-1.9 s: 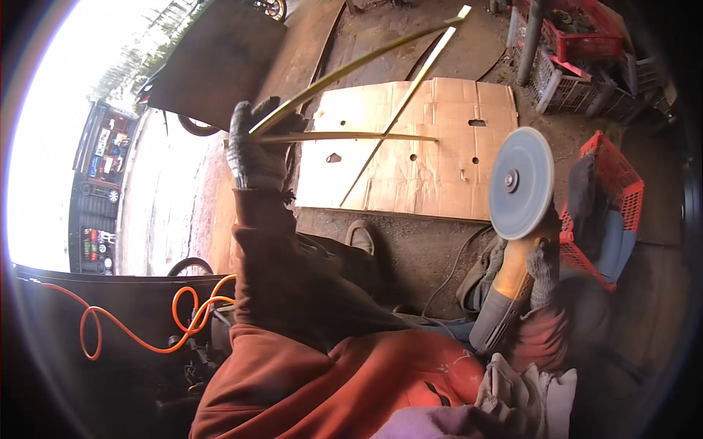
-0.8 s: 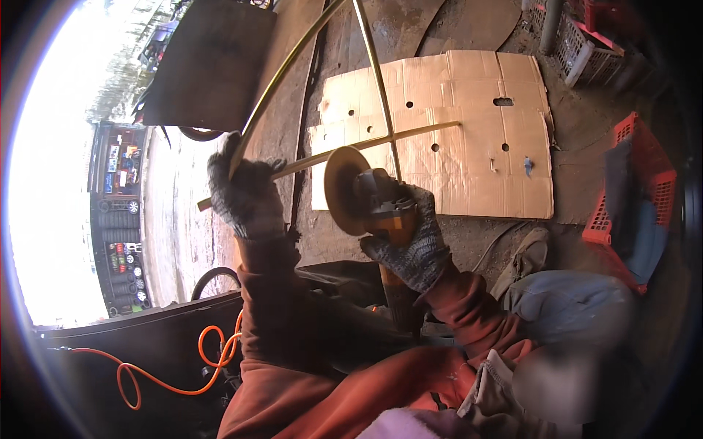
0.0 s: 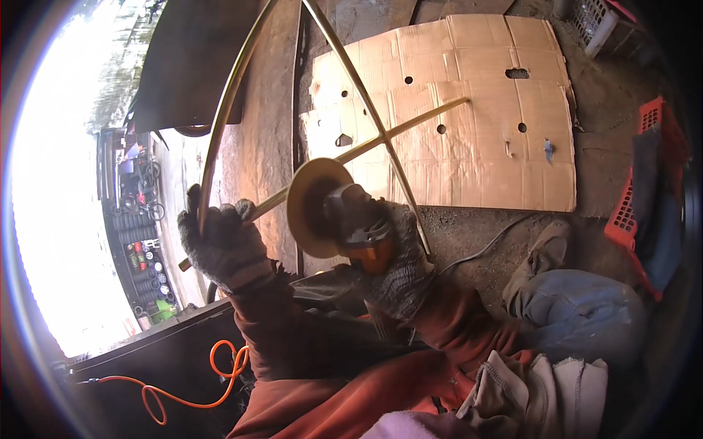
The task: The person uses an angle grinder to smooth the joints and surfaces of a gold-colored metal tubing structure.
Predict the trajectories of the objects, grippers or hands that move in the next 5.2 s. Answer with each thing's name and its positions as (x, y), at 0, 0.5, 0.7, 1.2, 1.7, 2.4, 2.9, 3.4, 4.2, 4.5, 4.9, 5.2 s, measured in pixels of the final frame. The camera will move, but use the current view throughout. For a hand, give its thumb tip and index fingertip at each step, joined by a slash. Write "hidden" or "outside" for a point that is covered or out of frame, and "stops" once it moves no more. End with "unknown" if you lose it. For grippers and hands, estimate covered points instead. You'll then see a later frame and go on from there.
gold metal tubing frame: (384, 137) (399, 129) (413, 123) (405, 128) (409, 127) (412, 121) (411, 122) (402, 125) (407, 120) (405, 121) (411, 120) (405, 118)
orange angle grinder: (368, 244) (387, 229) (401, 228) (407, 225) (421, 215) (427, 203) (431, 205) (409, 207) (390, 225) (408, 203) (411, 196) (388, 217)
left hand: (189, 213)/(205, 182) (176, 218)/(193, 182) (179, 206)/(201, 171) (176, 212)/(197, 186) (175, 218)/(194, 193) (179, 215)/(204, 214) (181, 218)/(203, 212) (177, 199)/(196, 165) (195, 179)/(206, 165) (191, 186)/(201, 175) (191, 189)/(203, 181) (181, 196)/(205, 188)
right hand: (354, 259)/(385, 202) (362, 260)/(393, 188) (375, 263)/(413, 189) (379, 257)/(408, 189) (397, 242)/(430, 178) (411, 218)/(440, 168) (413, 220)/(444, 171) (385, 226)/(416, 173) (369, 245)/(409, 187) (384, 211)/(426, 169) (387, 204)/(431, 161) (367, 237)/(409, 176)

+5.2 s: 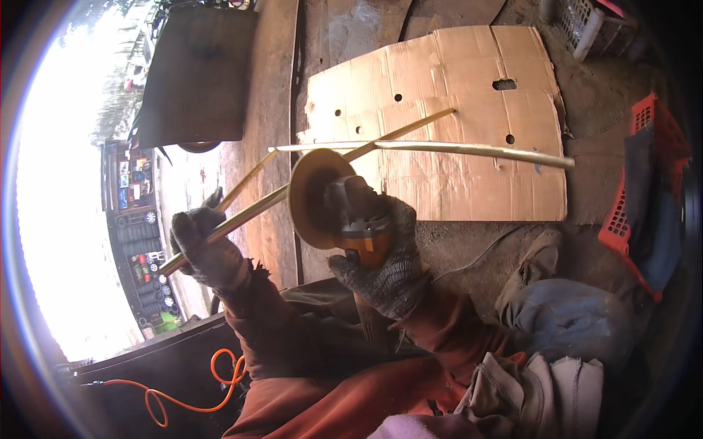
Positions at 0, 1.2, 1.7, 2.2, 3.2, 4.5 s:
gold metal tubing frame: (376, 144) (374, 136) (374, 132) (384, 130) (383, 131) (381, 140)
orange angle grinder: (361, 237) (379, 220) (361, 228) (359, 232) (363, 229) (351, 250)
left hand: (178, 223)/(199, 216) (187, 209)/(204, 211) (196, 205)/(204, 205) (205, 193)/(214, 202) (178, 212)/(196, 209) (158, 226)/(178, 169)
right hand: (344, 256)/(380, 198) (358, 241)/(389, 187) (346, 247)/(376, 188) (343, 246)/(373, 191) (344, 255)/(377, 194) (340, 270)/(374, 206)

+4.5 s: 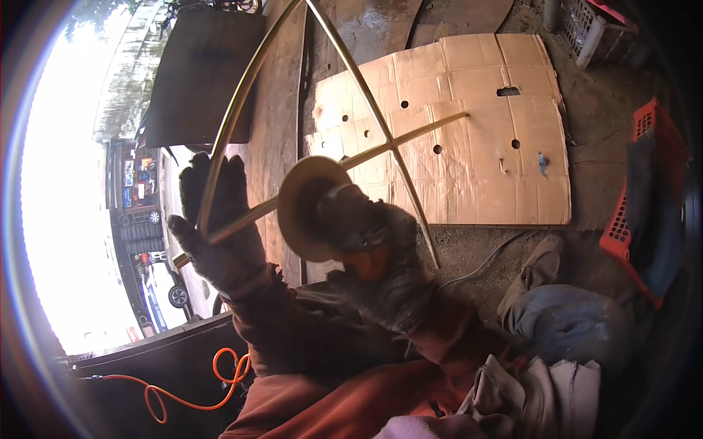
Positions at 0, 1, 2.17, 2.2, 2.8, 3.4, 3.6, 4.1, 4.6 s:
gold metal tubing frame: (392, 144) (403, 139) (396, 141) (399, 139) (404, 140) (398, 144) (406, 139) (407, 139) (399, 129)
orange angle grinder: (360, 249) (410, 214) (382, 229) (381, 232) (401, 219) (388, 234) (405, 217) (405, 209) (386, 229)
left hand: (170, 220)/(192, 165) (180, 213)/(190, 177) (188, 199)/(193, 174) (189, 199)/(193, 174) (196, 196)/(202, 168) (199, 217)/(207, 188) (195, 215)/(221, 192) (192, 215)/(223, 202) (192, 201)/(216, 192)
right hand: (348, 269)/(384, 207) (392, 228)/(427, 182) (370, 233)/(401, 187) (365, 237)/(393, 189) (378, 237)/(412, 188) (368, 252)/(403, 197) (387, 228)/(423, 184) (387, 220)/(424, 176) (367, 243)/(399, 190)

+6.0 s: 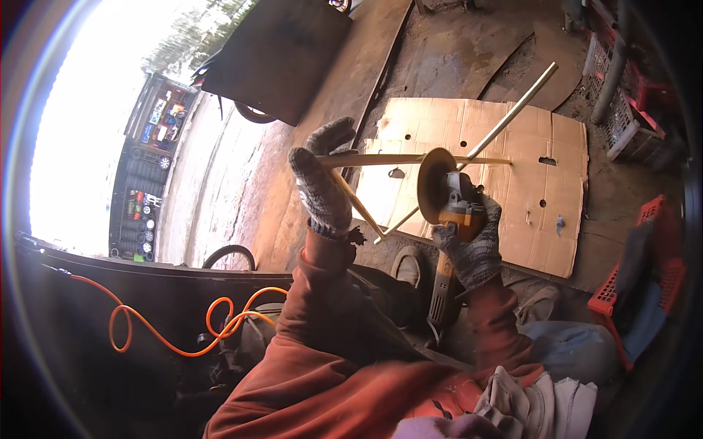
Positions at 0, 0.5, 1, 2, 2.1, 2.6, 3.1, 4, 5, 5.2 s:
gold metal tubing frame: (466, 160) (456, 166) (459, 172) (465, 171) (464, 170) (461, 174) (459, 174) (456, 176) (457, 170) (466, 167)
orange angle grinder: (457, 218) (452, 220) (460, 226) (452, 237) (445, 234) (449, 238) (444, 242) (434, 245) (456, 234) (446, 237)
left hand: (286, 158)/(342, 126) (306, 143)/(341, 134) (329, 146)/(356, 122) (323, 148)/(340, 121) (322, 149)/(341, 121) (323, 156)/(358, 125) (334, 150)/(370, 132) (337, 149)/(375, 141) (322, 164)/(355, 156) (314, 166)/(351, 165)
right hand: (435, 227)/(468, 191) (433, 231)/(465, 195) (437, 242)/(470, 198) (425, 254)/(463, 209) (417, 255)/(455, 206) (424, 260)/(459, 209) (421, 261)/(459, 210) (417, 269)/(452, 204) (441, 254)/(466, 206) (429, 262)/(456, 207)

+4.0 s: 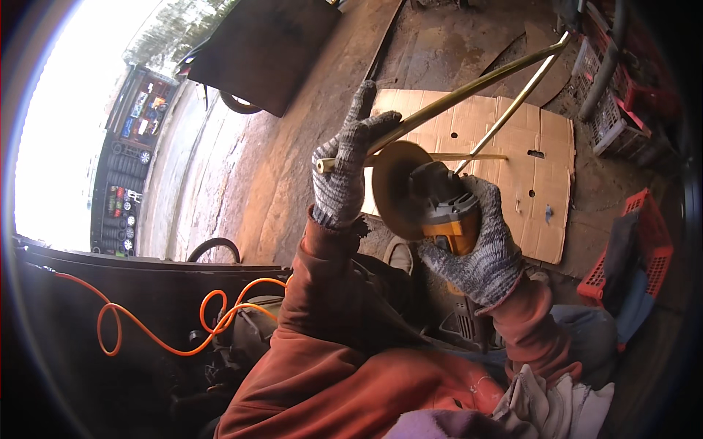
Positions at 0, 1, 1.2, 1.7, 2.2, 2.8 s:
gold metal tubing frame: (469, 157) (468, 152) (473, 151) (463, 148) (458, 150) (470, 135)
orange angle grinder: (447, 224) (461, 217) (453, 219) (468, 211) (468, 202) (497, 227)
left hand: (356, 126)/(390, 122) (337, 141)/(369, 136) (327, 144)/(362, 146) (294, 143)/(320, 151) (283, 139)/(302, 149) (305, 105)/(327, 106)
right hand: (430, 249)/(464, 184) (447, 236)/(470, 189) (436, 243)/(461, 190) (450, 225)/(474, 186) (451, 217)/(473, 181) (487, 237)/(504, 205)

